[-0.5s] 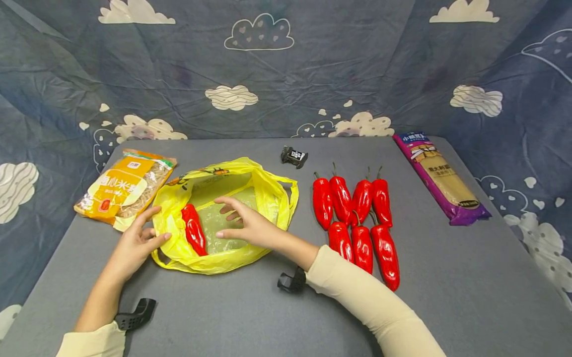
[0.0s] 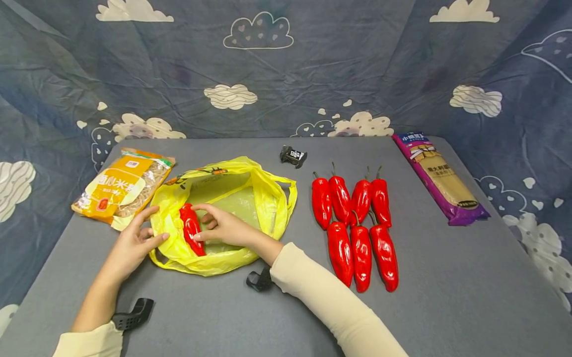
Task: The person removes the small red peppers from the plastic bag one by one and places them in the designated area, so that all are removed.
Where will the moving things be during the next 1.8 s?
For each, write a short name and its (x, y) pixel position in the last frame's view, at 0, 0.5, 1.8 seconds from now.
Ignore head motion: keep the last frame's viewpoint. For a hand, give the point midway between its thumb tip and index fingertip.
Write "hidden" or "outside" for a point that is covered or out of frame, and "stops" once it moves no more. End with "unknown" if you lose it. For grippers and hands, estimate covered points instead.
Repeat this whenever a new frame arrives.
small red pepper: (192, 229) (194, 230) (330, 212)
right hand: (202, 222) (197, 224) (335, 214)

